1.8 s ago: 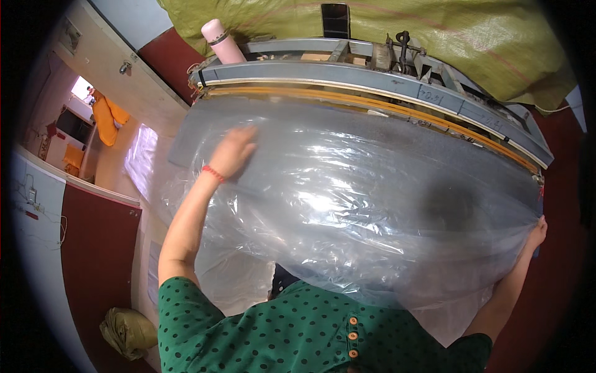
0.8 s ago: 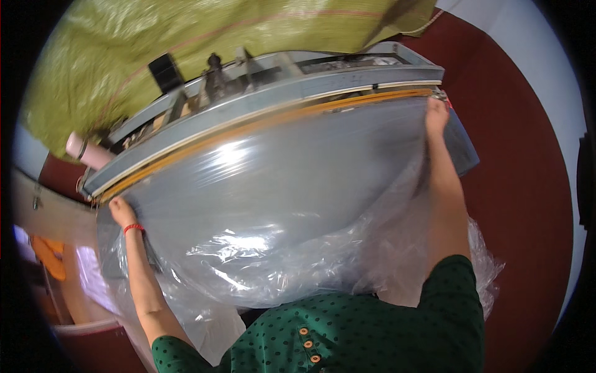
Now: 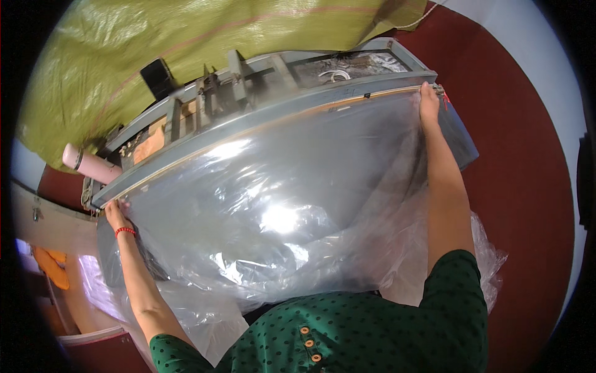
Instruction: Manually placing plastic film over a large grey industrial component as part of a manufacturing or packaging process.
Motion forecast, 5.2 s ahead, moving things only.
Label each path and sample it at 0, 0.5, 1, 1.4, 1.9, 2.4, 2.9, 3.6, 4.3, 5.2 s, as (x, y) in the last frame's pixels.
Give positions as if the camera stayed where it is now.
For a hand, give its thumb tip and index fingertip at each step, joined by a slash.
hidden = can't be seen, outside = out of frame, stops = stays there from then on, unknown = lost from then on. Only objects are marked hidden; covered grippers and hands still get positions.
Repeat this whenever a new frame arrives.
clear plastic film: (279, 205) (261, 253) (242, 256) (325, 216) (306, 251) (259, 258) (270, 249) (270, 250) (282, 237) (273, 235)
left hand: (113, 199)/(114, 198) (140, 225)/(140, 224) (131, 257)/(116, 245) (225, 232)/(212, 198) (191, 299)/(196, 286) (127, 274)/(121, 260) (169, 252)/(164, 246) (162, 237)/(156, 226) (144, 211)/(139, 202) (171, 204)/(169, 203)
right hand: (428, 84)/(424, 89) (460, 92)/(469, 83) (249, 167)/(255, 165) (425, 122)/(428, 123) (437, 121)/(440, 122) (441, 118)/(444, 120) (462, 127)/(465, 129) stops

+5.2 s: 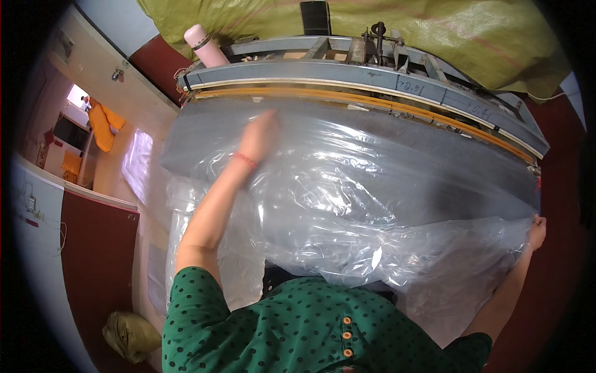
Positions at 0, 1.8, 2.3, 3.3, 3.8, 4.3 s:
clear plastic film: (349, 205) (368, 205) (375, 192) (374, 187) (336, 224) (345, 229)
left hand: (274, 126)/(273, 123) (278, 107)/(275, 107) (227, 97)/(229, 102) (229, 104)/(231, 105) (230, 161)/(234, 157) (211, 217)/(213, 217)
right hand: (539, 214)/(540, 220) (549, 221)/(547, 224) (530, 168)/(528, 171) (534, 173)/(533, 174) (373, 146)/(377, 113) (510, 183)/(509, 183)

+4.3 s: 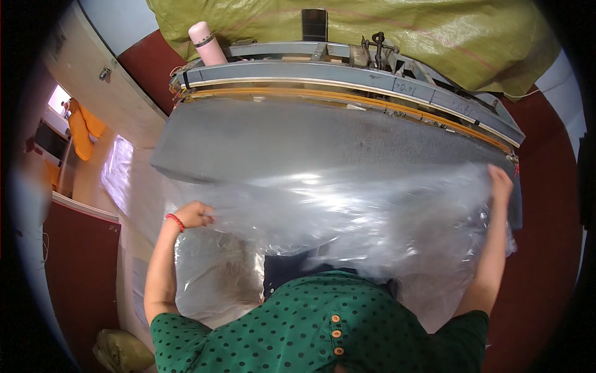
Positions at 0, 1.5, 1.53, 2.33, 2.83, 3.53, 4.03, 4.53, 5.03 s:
clear plastic film: (349, 219) (414, 216) (415, 215) (397, 219) (403, 217) (402, 214) (376, 186) (373, 183) (401, 200)
left hand: (209, 218)/(212, 218) (466, 233)/(475, 226) (468, 229)/(476, 223) (437, 244)/(441, 231) (398, 201)/(393, 190) (401, 140)/(395, 137) (282, 91)/(280, 97) (267, 97)/(270, 95) (357, 113)/(357, 126)
right hand: (492, 170)/(491, 171) (520, 205)/(521, 207) (521, 205)/(521, 206) (521, 203)/(522, 206) (522, 204)/(523, 208) (534, 206)/(531, 209) (470, 130)/(471, 134) (475, 134)/(477, 136) (519, 175)/(524, 178)

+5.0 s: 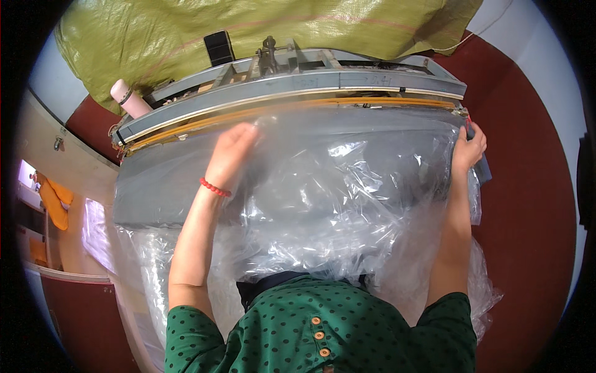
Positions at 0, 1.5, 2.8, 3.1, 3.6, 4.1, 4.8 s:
clear plastic film: (331, 196) (240, 200) (377, 211) (301, 238) (276, 216) (281, 216) (294, 222)
left hand: (255, 127)/(261, 139) (95, 173)/(88, 171) (401, 283)/(422, 278) (127, 237)/(135, 221) (68, 166)/(62, 154) (166, 190)/(163, 179) (190, 160)/(186, 157)
right hand: (467, 127)/(474, 128) (461, 131)/(462, 135) (471, 137)/(471, 141) (470, 136)/(471, 142) (472, 138)/(474, 141) (473, 139)/(475, 143) (510, 159)/(508, 154)

